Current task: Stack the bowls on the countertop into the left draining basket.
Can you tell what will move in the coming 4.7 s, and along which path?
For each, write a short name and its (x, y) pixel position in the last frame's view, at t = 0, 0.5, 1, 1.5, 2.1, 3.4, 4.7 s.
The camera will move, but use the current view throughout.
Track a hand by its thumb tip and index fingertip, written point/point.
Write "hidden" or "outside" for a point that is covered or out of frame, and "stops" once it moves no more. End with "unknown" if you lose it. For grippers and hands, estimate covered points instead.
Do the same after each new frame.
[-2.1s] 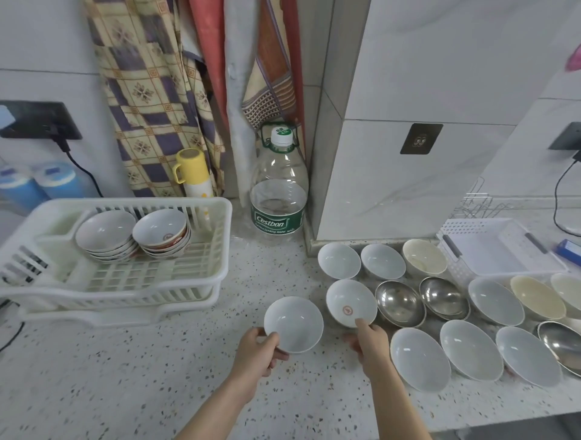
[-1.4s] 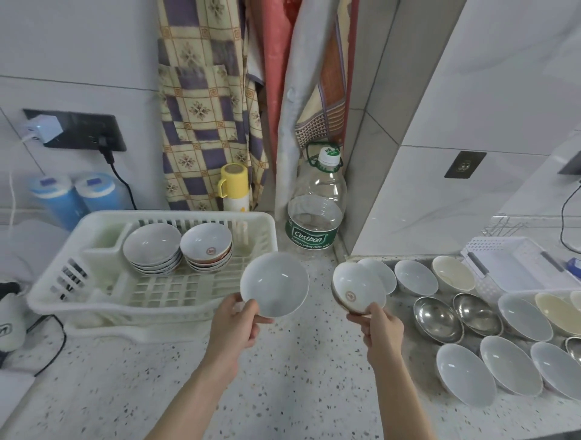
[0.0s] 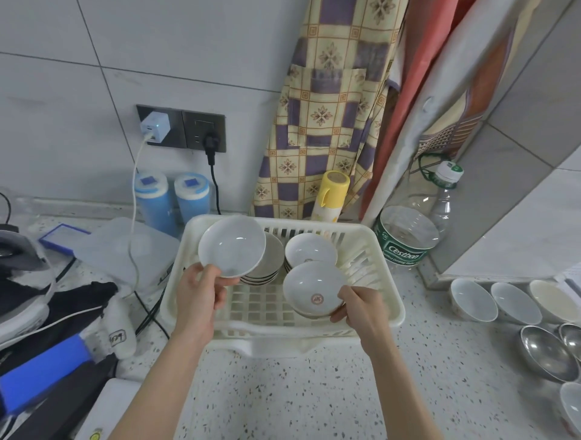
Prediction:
white ceramic bowl: (232, 246) (238, 251) (241, 253) (249, 258) (289, 293) (284, 302) (272, 300)
white bowl with red emblem: (315, 289) (289, 300) (283, 305) (285, 305) (286, 321) hidden hidden
left hand: (219, 271)/(222, 263) (222, 275)/(219, 262) (223, 276)/(220, 261) (227, 280)/(228, 266) (263, 292)/(268, 294) (257, 314)/(256, 310) (259, 277)/(261, 279)
right hand: (342, 294)/(334, 306) (315, 293)/(314, 312) (307, 311)/(305, 315) (306, 309)/(312, 305) (315, 290)/(309, 295) (314, 307)/(315, 319) (333, 291)/(320, 297)

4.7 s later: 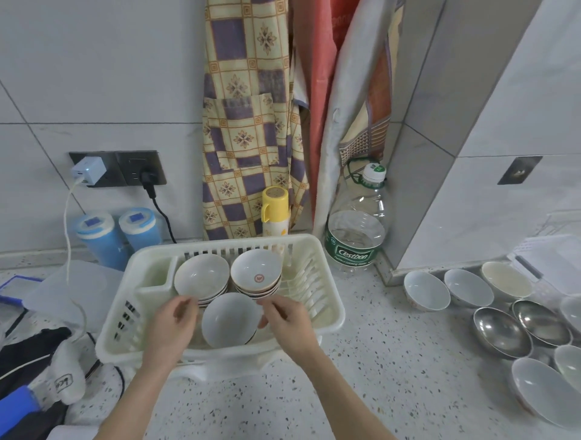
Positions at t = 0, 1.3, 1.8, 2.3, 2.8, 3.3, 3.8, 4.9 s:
white ceramic bowl: (547, 392) (545, 384) (535, 356) (498, 334) (372, 305) (247, 296) (235, 303) (231, 319)
white ceramic bowl: (427, 290) (427, 290) (423, 292) (417, 303) (262, 288) (169, 287) (165, 278) (189, 288)
left hand: (195, 300)/(198, 301) (433, 310)/(424, 319) (418, 313)/(416, 310) (399, 323)/(406, 320) (246, 323)/(255, 313) (152, 322)/(160, 314) (157, 310)/(165, 307) (166, 315)/(176, 306)
right hand: (266, 302)/(254, 310) (547, 422)/(536, 410) (541, 393)/(528, 378) (500, 366)/(489, 358) (385, 328)/(378, 326) (276, 304)/(275, 282) (265, 304)/(257, 287) (249, 314)/(250, 299)

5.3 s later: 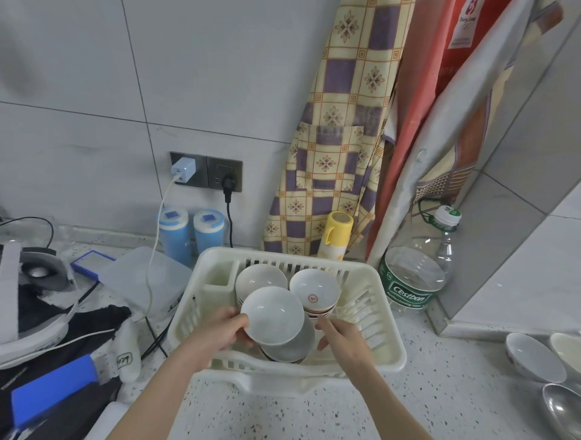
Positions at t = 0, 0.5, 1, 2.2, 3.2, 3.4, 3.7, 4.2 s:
white ceramic bowl: (272, 316) (291, 328) (287, 331) (279, 329) stops
left hand: (244, 323)/(251, 324) (266, 335)/(272, 318) (263, 334)/(261, 322) (460, 389)/(472, 401) (514, 373)/(506, 381) (522, 360)/(518, 368) (519, 368)/(518, 368) (503, 364)/(506, 365)
right hand: (319, 314)/(314, 330) (318, 340)/(310, 326) (311, 338)/(308, 321) (551, 430)/(541, 424) outside outside outside outside

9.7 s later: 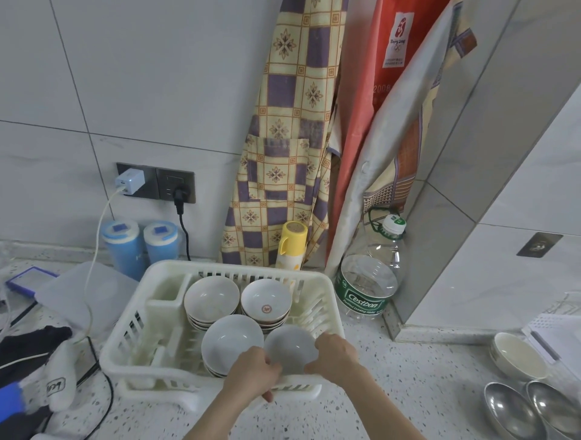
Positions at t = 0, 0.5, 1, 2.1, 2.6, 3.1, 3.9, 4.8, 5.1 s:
white ceramic bowl: hidden hidden outside outside outside outside outside (327, 337) (310, 341)
white ceramic bowl: hidden outside outside outside outside outside outside (251, 343) (246, 334)
left hand: (270, 366)/(264, 371) (295, 359)/(293, 353) (530, 430)/(530, 434) outside outside outside outside (235, 375)/(236, 369) (229, 364)/(233, 360)
right hand: (305, 363)/(318, 349) (350, 364)/(346, 360) outside outside outside outside outside (335, 346)/(329, 350) (325, 345)/(321, 344)

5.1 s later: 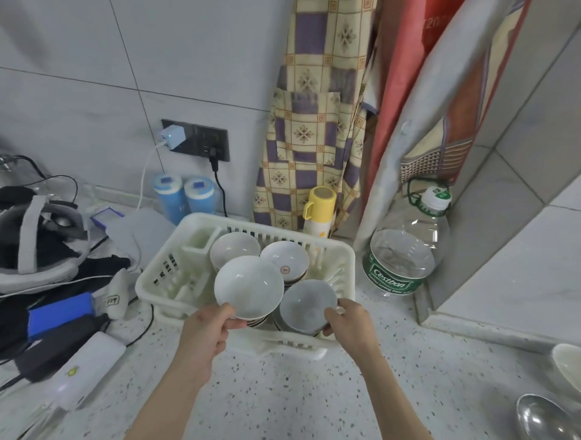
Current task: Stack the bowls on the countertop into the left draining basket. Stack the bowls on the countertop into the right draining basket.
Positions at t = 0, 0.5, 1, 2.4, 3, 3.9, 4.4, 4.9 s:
white ceramic bowl: (249, 288) (253, 288) (275, 286) (299, 308) (299, 307) (348, 340) hidden hidden
left hand: (231, 311)/(237, 308) (235, 306)/(242, 306) (256, 298)/(260, 303) (288, 314)/(285, 301) (284, 312)/(283, 308) outside outside outside
right hand: (330, 313)/(327, 311) (323, 315)/(322, 322) (325, 316)/(326, 315) (324, 311)/(327, 297) (327, 309)/(335, 294) outside outside outside

